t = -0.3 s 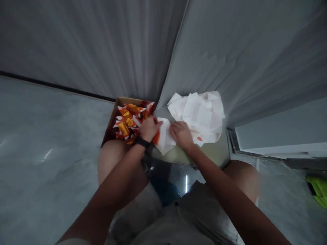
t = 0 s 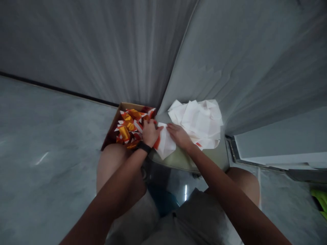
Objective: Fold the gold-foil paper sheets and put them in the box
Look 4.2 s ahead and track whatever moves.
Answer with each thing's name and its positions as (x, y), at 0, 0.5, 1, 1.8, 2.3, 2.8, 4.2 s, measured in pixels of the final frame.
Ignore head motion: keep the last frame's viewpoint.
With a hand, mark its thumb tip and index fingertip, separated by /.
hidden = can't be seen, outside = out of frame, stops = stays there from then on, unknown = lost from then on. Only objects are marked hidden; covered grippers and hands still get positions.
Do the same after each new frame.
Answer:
left hand: (162, 126)/(156, 123) (162, 127)/(157, 125) (161, 127)/(157, 126) (160, 124)/(160, 123) (164, 126)/(165, 124) (160, 125)/(159, 126) (167, 134)/(167, 133)
right hand: (170, 132)/(165, 128) (171, 136)/(166, 130) (166, 132)/(164, 131) (170, 132)/(168, 129) (170, 132)/(169, 129) (168, 133)/(164, 128) (165, 126)/(166, 124)

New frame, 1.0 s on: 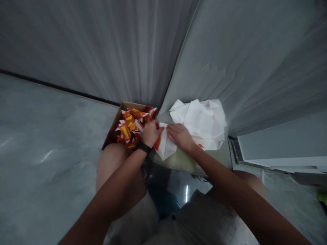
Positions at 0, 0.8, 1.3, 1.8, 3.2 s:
left hand: (162, 127)/(158, 125) (162, 124)/(161, 123) (165, 126)/(166, 124) (161, 125)/(160, 126) (168, 134)/(168, 134)
right hand: (167, 132)/(165, 131) (172, 132)/(169, 129) (172, 132)/(170, 129) (170, 133)/(166, 128) (166, 126)/(168, 125)

